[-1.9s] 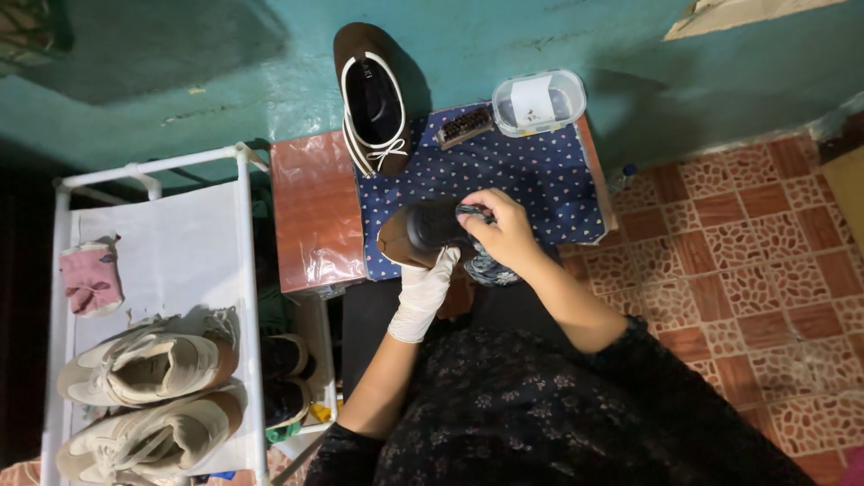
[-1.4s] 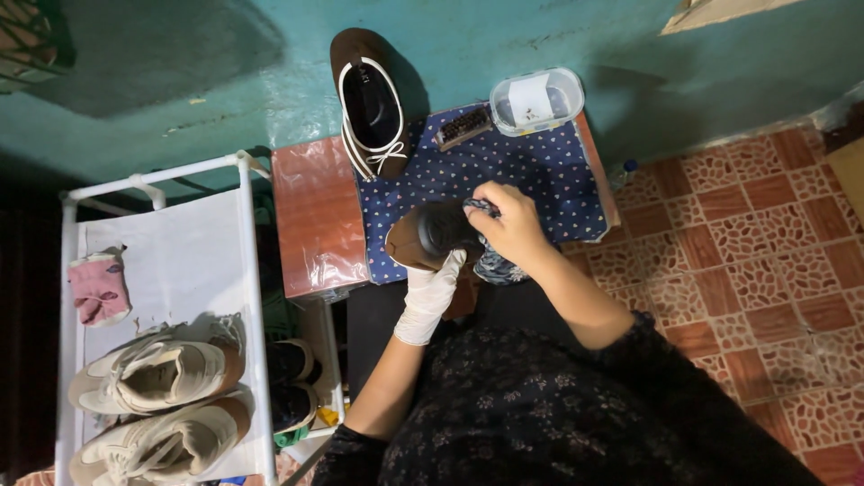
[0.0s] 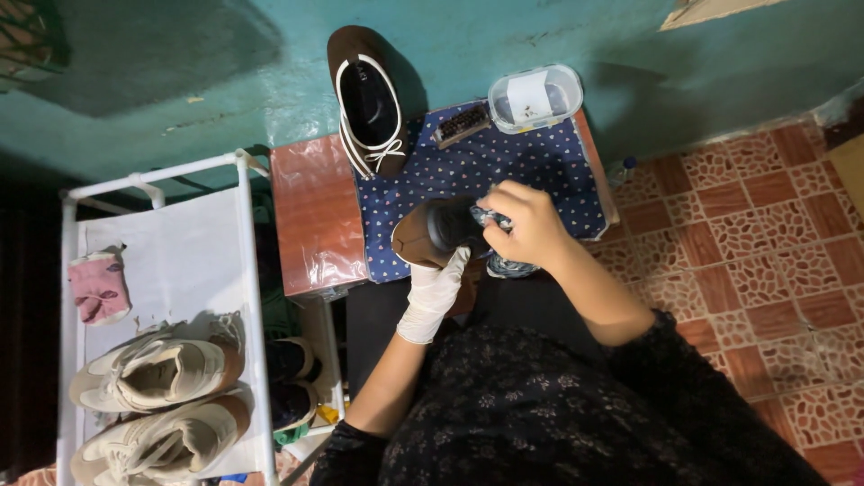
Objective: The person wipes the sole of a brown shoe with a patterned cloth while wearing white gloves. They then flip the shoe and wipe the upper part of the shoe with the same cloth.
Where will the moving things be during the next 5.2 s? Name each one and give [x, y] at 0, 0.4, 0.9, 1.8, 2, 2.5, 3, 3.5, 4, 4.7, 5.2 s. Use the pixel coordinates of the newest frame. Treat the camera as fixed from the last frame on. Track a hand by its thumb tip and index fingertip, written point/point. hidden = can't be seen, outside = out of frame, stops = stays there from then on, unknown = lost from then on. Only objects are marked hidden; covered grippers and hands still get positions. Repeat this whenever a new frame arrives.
brown shoe with black sole: [437, 234] [442, 233] [442, 228] [424, 221] [419, 221] [413, 224] [420, 225] [429, 223] [419, 217] [416, 224] [423, 226]
blue and white patterned cloth: [504, 252] [505, 251] [508, 254] [504, 250] [497, 257] [492, 253] [492, 252] [477, 263] [497, 242] [500, 243] [494, 252]
left hand: [470, 246]/[461, 225] [470, 240]/[459, 219] [483, 245]/[470, 226] [453, 238]/[434, 213] [448, 238]/[429, 215] [447, 243]/[428, 218] [454, 240]/[436, 216] [460, 238]/[446, 214] [449, 238]/[433, 217] [448, 246]/[431, 225] [460, 244]/[446, 225]
right hand: [487, 219]/[480, 207] [483, 214]/[475, 205] [488, 213]/[479, 208] [484, 215]/[476, 209] [468, 213]/[461, 209] [452, 204]/[446, 205] [462, 210]/[454, 214] [472, 226]/[461, 222] [471, 206]/[462, 205] [460, 199]/[452, 206] [468, 204]/[458, 208]

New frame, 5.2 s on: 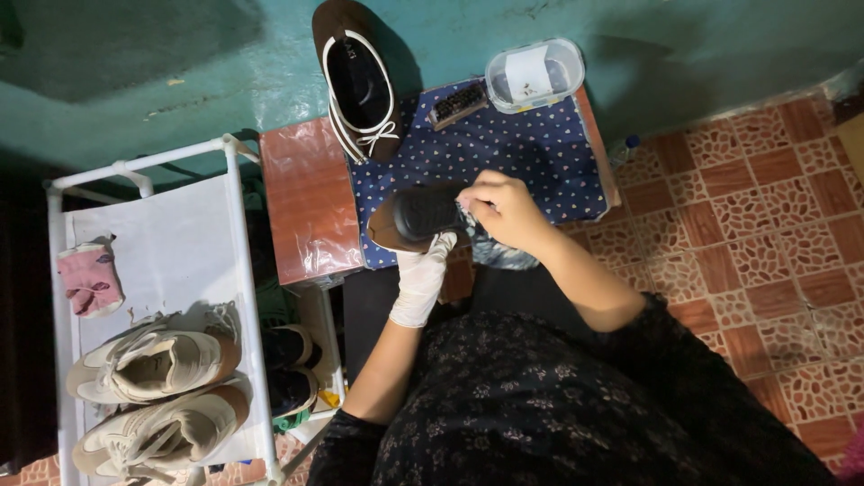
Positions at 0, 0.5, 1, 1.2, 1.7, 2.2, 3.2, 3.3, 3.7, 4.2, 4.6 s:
blue and white patterned cloth: [495, 247] [491, 264] [474, 260] [479, 270] [505, 248] [497, 246] [494, 256] [483, 254] [480, 268] [496, 251] [492, 258]
left hand: [460, 236]/[446, 217] [467, 228]/[447, 205] [462, 229]/[443, 206] [465, 228]/[445, 203] [440, 223]/[422, 196] [441, 229]/[421, 201] [451, 231]/[437, 208] [452, 232]/[441, 209] [455, 229]/[443, 207] [444, 230]/[432, 209] [443, 230]/[434, 211]
right hand: [469, 196]/[458, 201] [474, 205]/[462, 194] [468, 239]/[463, 200] [479, 224]/[462, 197] [501, 214]/[474, 187] [462, 197]/[451, 186] [471, 194]/[463, 185] [460, 207]/[453, 201] [450, 215]/[438, 208] [474, 188]/[467, 178] [469, 202]/[460, 198]

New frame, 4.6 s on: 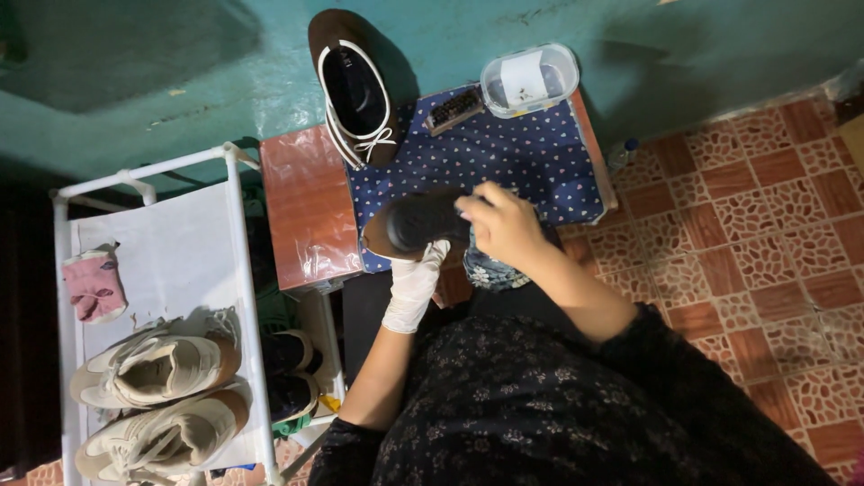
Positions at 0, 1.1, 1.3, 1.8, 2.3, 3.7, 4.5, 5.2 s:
blue and white patterned cloth: [491, 265] [487, 271] [476, 291] [488, 268] [493, 267] [488, 257] [481, 294] [461, 280]
left hand: [443, 237]/[434, 219] [458, 246]/[446, 224] [452, 250]/[443, 232] [442, 249]/[430, 227] [444, 249]/[431, 226] [448, 246]/[437, 226] [451, 251]/[445, 234] [451, 235]/[434, 209]
right hand: [468, 209]/[459, 205] [469, 226]/[462, 216] [452, 260]/[444, 254] [459, 221]/[452, 212] [460, 216]/[450, 207] [471, 210]/[470, 201] [455, 254]/[450, 249] [438, 234]/[429, 227]

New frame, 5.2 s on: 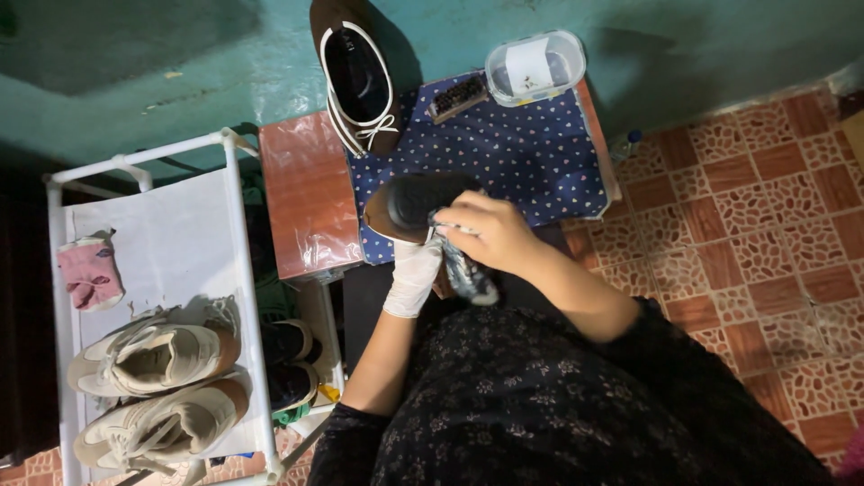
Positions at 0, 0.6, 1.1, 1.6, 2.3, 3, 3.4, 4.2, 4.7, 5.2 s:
brown shoe with black sole: [421, 207] [421, 207] [420, 209] [418, 210] [418, 221] [421, 222] [424, 223] [430, 225] [423, 218] [422, 220]
blue and white patterned cloth: [466, 273] [475, 271] [472, 271] [459, 271] [499, 254] [496, 257] [503, 258] [498, 264] [504, 260] [496, 262]
left hand: [455, 227]/[438, 200] [448, 231]/[429, 201] [454, 233]/[437, 204] [449, 229]/[435, 205] [449, 237]/[435, 214] [451, 244]/[439, 221] [457, 244]/[448, 223] [468, 247]/[454, 231] [448, 236]/[434, 215] [455, 239]/[441, 215]
right hand: [443, 226]/[434, 219] [463, 224]/[457, 227] [447, 226]/[441, 224] [447, 221]/[441, 219] [469, 200]/[458, 192] [478, 205]/[474, 194] [472, 214]/[471, 204] [477, 221]/[471, 210] [491, 220]/[479, 206] [470, 222]/[464, 212]

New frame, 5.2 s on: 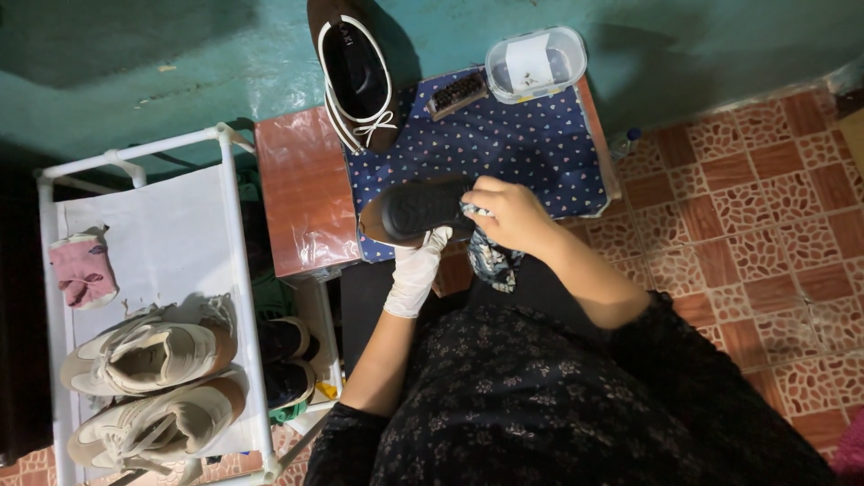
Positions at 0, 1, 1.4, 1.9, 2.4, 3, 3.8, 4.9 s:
blue and white patterned cloth: [494, 254] [517, 238] [547, 210] [539, 212] [537, 219] [535, 219] [511, 237] [506, 238]
left hand: [452, 231]/[438, 207] [444, 222]/[430, 201] [444, 220]/[424, 196] [442, 222]/[426, 199] [448, 224]/[431, 201] [455, 232]/[441, 211] stops
right hand: [468, 213]/[462, 203] [508, 202]/[501, 185] [484, 199]/[474, 190] [475, 184]/[464, 179] [483, 202]/[467, 199] [481, 199]/[469, 195] [476, 204]/[471, 189] [484, 204]/[476, 190]

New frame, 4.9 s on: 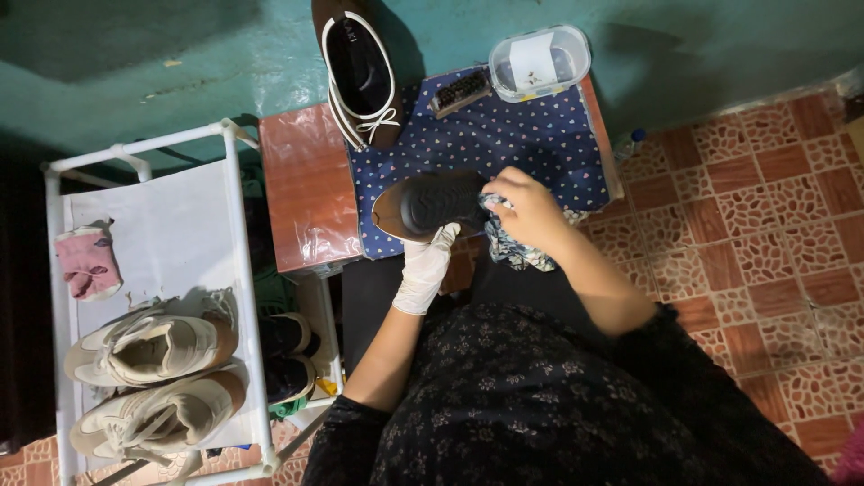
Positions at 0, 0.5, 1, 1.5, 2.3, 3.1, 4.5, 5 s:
blue and white patterned cloth: [512, 239] [510, 239] [499, 237] [497, 236] [507, 226] [501, 241] [497, 238] [495, 245]
left hand: [463, 228]/[451, 207] [467, 229]/[455, 208] [459, 217]/[443, 192] [451, 215]/[433, 192] [449, 218]/[433, 195] [447, 215]/[433, 193] [460, 222]/[449, 202] [450, 213]/[438, 191]
right hand: [491, 205]/[483, 191] [487, 201]/[477, 197] [479, 223]/[462, 226] [474, 205]/[468, 197] [491, 178]/[484, 166] [477, 197]/[469, 194] [484, 204]/[480, 189] [489, 204]/[489, 191]

